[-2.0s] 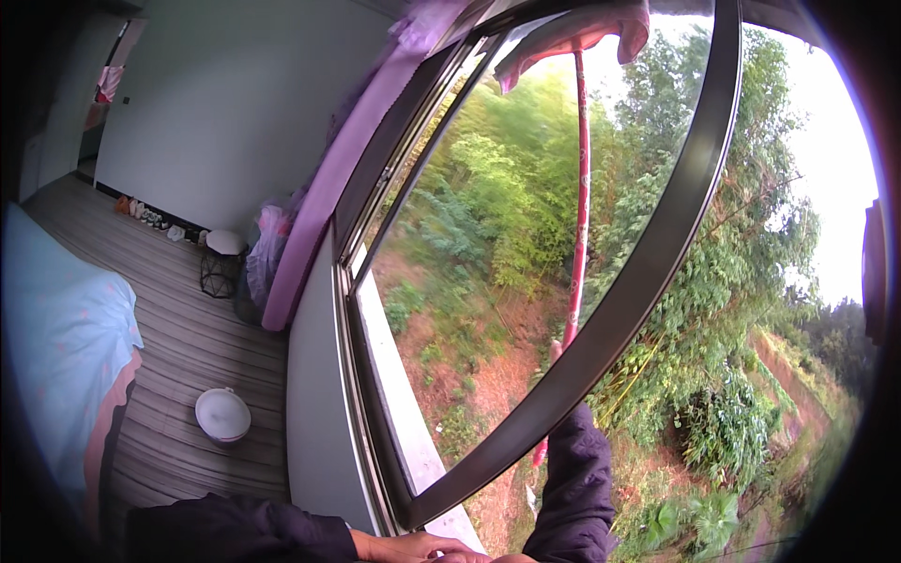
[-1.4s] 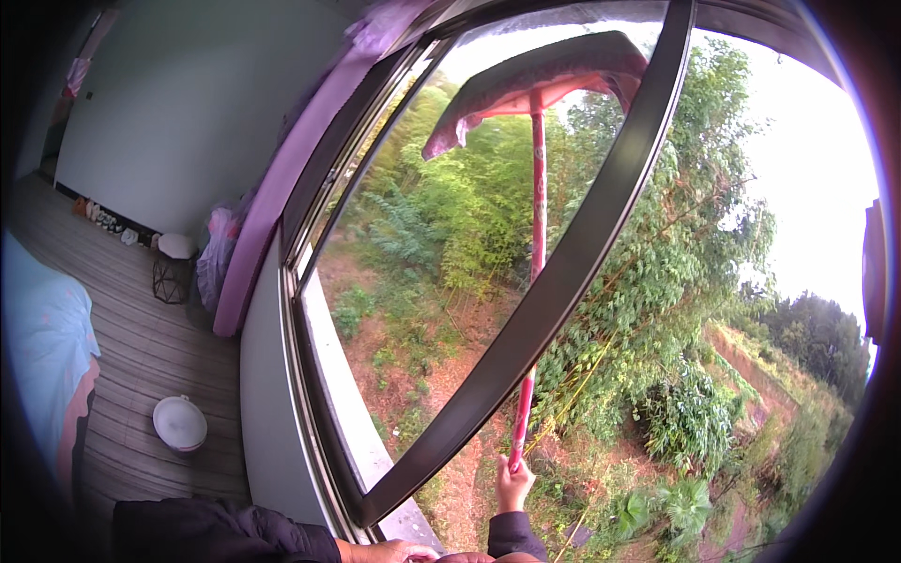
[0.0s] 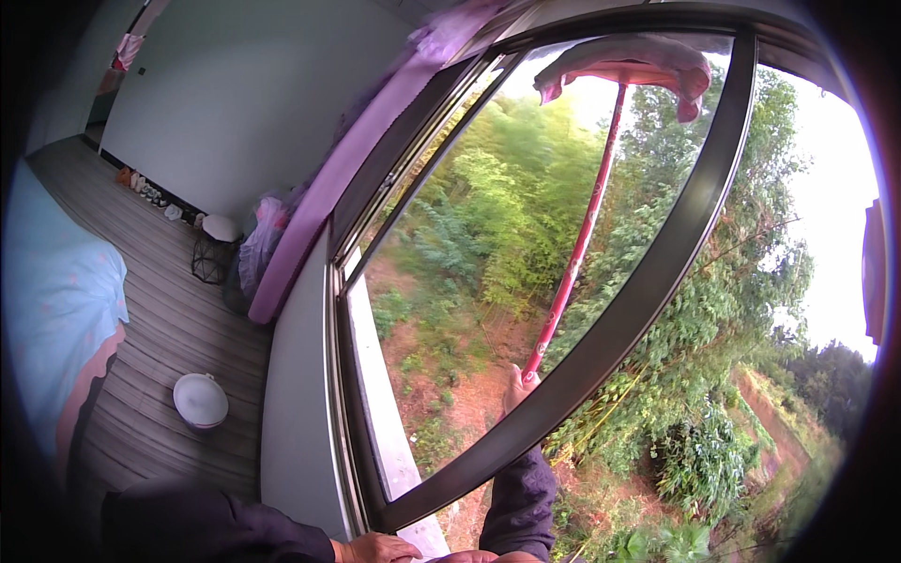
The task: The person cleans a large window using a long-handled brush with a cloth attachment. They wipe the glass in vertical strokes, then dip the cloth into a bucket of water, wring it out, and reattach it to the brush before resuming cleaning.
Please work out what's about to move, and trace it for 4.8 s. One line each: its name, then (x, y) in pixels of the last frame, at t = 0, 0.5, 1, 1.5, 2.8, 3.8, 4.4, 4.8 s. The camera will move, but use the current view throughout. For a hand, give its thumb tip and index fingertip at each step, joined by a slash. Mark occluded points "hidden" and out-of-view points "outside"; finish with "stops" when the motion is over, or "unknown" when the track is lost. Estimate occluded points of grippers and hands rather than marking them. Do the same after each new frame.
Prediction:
pink long-handled brush with cloth-covered head: (591, 218) (550, 232) (529, 220) (547, 230) (552, 306) (523, 305) (496, 376) (491, 403)
left hand: (408, 562)/(414, 554) (405, 558)/(414, 548) (398, 556)/(408, 543) (394, 554)/(405, 538) (389, 551)/(402, 548) (386, 556)/(403, 552) (439, 558)/(456, 512) (503, 441)/(489, 420)
right hand: (519, 367)/(517, 376) (490, 323)/(490, 337) (488, 305)/(489, 318) (490, 319)/(492, 333) (519, 515)/(526, 527) (493, 441)/(494, 443) (488, 521)/(493, 524) (494, 535)/(499, 536)

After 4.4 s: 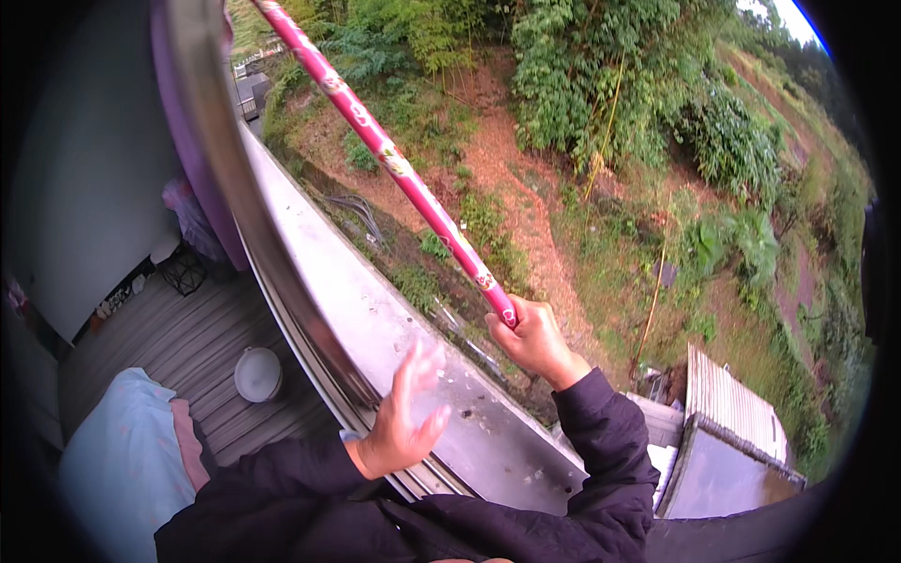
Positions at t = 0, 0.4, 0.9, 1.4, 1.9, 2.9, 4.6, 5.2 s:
pink long-handled brush with cloth-covered head: (373, 138) (386, 172) (455, 226) (411, 236) (429, 244) (442, 191) (426, 248) (425, 156)
left hand: (445, 410)/(420, 344) (408, 218)/(390, 196) (415, 162)/(415, 156) (477, 260)/(468, 247) (442, 218)/(441, 214) (484, 158)/(475, 155) (501, 296)/(501, 287) (481, 190)/(458, 177)
right hand: (491, 319)/(502, 319) (514, 331)/(522, 329) (557, 352)/(562, 350) (558, 376)/(560, 371) (546, 370)/(549, 367) (540, 363)/(545, 361) (566, 413)/(570, 412) (586, 328)/(594, 324)

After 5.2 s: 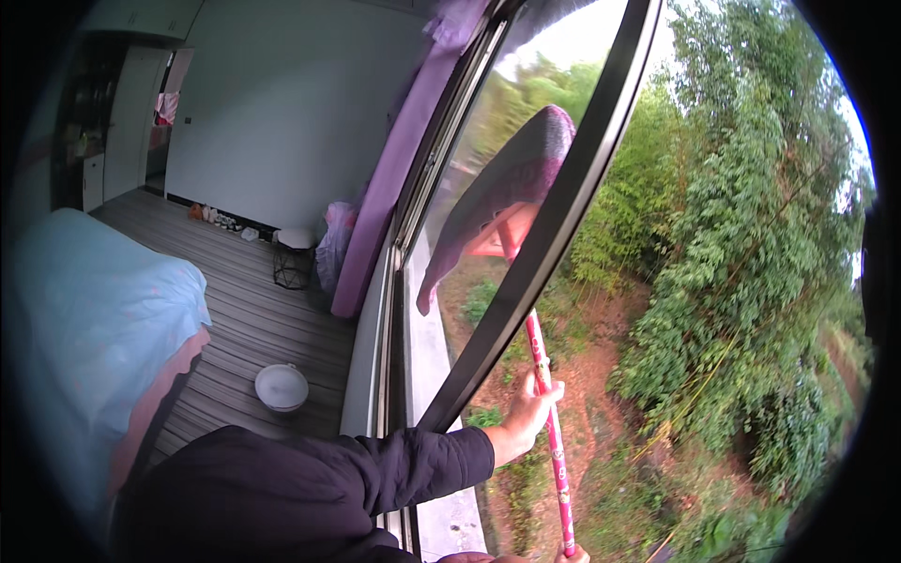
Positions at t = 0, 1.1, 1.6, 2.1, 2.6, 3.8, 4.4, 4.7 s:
pink long-handled brush with cloth-covered head: (536, 345) (644, 166) (616, 191) (578, 153) (560, 182) (594, 317) (549, 419) (602, 430)
left hand: (562, 387)/(552, 371) (508, 489)/(523, 463) (432, 507)/(443, 514) (310, 452)/(324, 455) (294, 443)/(305, 445) (609, 348)/(600, 338) (557, 497)/(550, 489) (572, 535)/(570, 523)
right hand: (560, 547)/(568, 547) (619, 310)/(608, 324) (568, 373)/(560, 391) (570, 290)/(566, 305) (529, 301)/(531, 317) (556, 547)/(560, 557) outside outside

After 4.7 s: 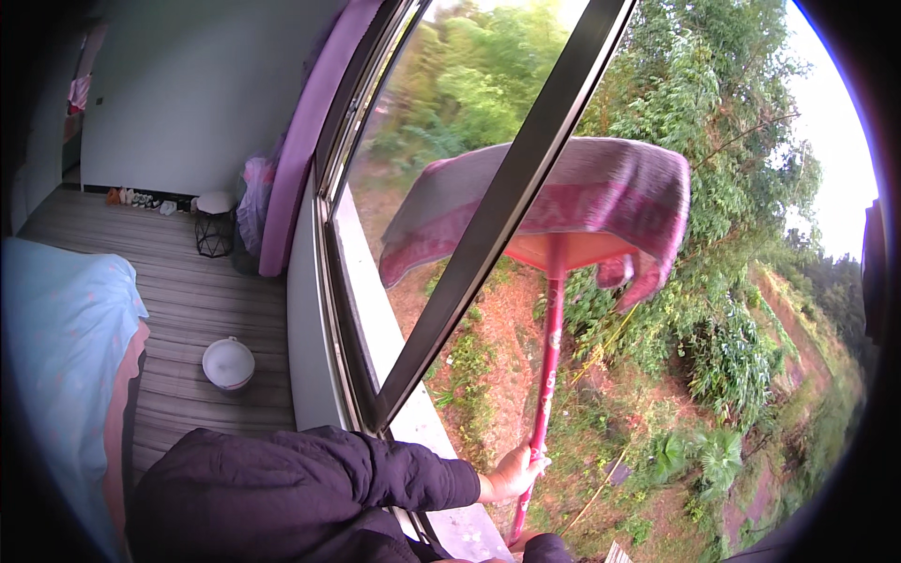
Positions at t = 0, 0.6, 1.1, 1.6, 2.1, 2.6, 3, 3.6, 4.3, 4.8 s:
pink long-handled brush with cloth-covered head: (550, 359) (685, 338) (790, 198) outside (224, 111) (246, 287) (274, 320) (524, 312) (808, 307) (805, 169)
left hand: (548, 459)/(542, 448) (605, 464)/(609, 453) (735, 355)/(737, 345) unknown
right hand: (501, 548)/(503, 542) (496, 525)/(491, 514) (576, 481)/(554, 451) (443, 345)/(403, 372) (207, 341)/(207, 345) (234, 359)/(252, 336) (221, 417)/(230, 402) (282, 497)/(286, 494) (578, 543)/(560, 544) (718, 364)/(694, 354)

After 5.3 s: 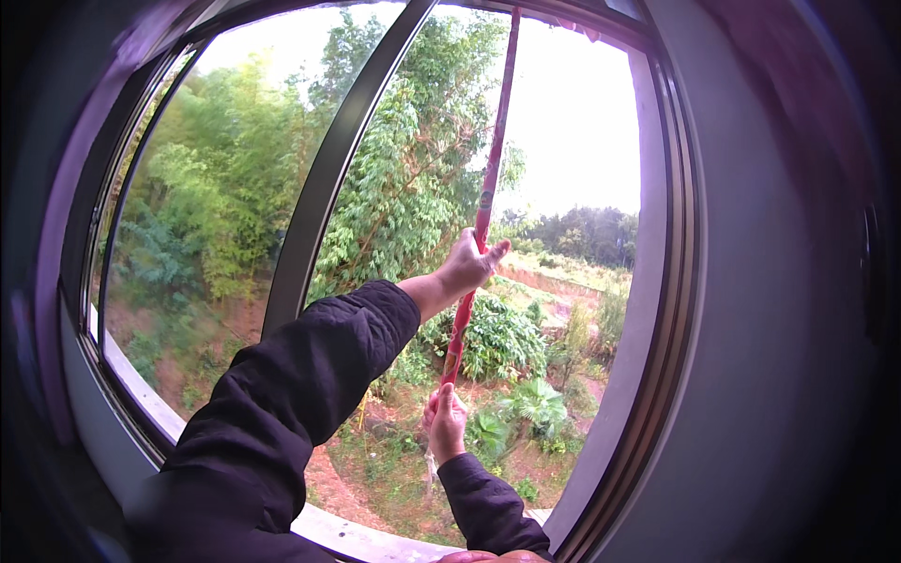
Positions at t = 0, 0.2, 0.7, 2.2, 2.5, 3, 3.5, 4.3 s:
pink long-handled brush with cloth-covered head: (489, 190) (495, 184) (523, 132) (525, 153) (481, 145) (435, 100) (440, 167) (461, 194)
left hand: (505, 246)/(483, 237) (485, 291)/(458, 247) (392, 321)/(395, 299) (344, 326)/(345, 315) (345, 324)/(345, 316) (357, 319)/(360, 312) (353, 322)/(353, 314) (345, 324)/(347, 314)
right hand: (450, 384)/(435, 402) (461, 334)/(450, 354) (487, 255)/(484, 264) (482, 317)/(484, 329) (445, 313)/(448, 325) (413, 213)/(418, 224) (424, 341)/(429, 349) (444, 397)/(447, 404)

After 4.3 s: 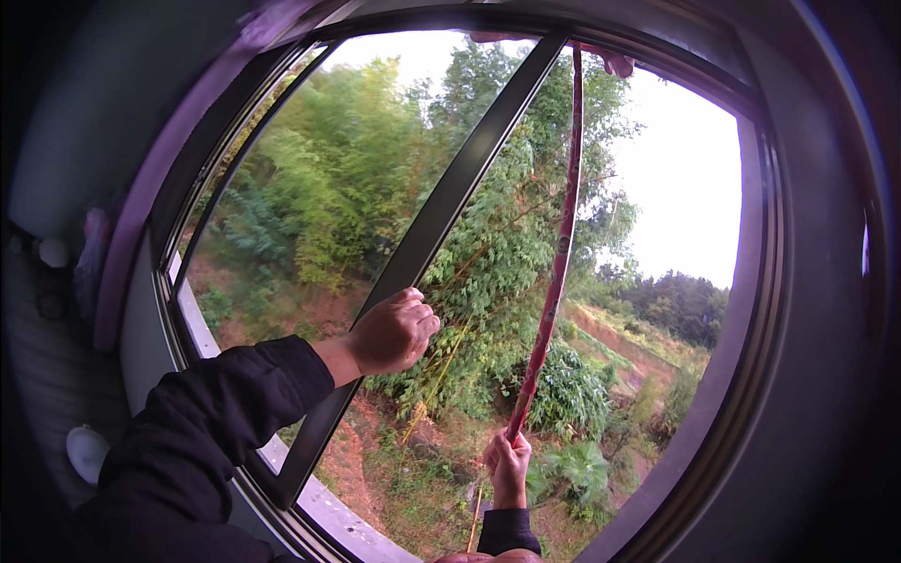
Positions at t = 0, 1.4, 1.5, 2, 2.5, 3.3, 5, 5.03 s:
pink long-handled brush with cloth-covered head: (566, 239) (655, 303) (657, 301) (665, 275) (664, 283) (666, 241) (524, 252) (528, 256)
left hand: (426, 338)/(432, 329) (613, 396)/(611, 390) (615, 392)/(613, 385) (638, 333)/(634, 327) (636, 339)/(631, 331) (572, 317)/(554, 297) (516, 316)/(511, 321) (518, 323)/(512, 329)
right hand: (499, 433)/(499, 441) (500, 494)/(500, 501) (502, 488)/(501, 495) (531, 435)/(523, 447) (522, 439)/(515, 452) (549, 393)/(550, 419) (430, 419)/(432, 429) (429, 423)/(431, 434)

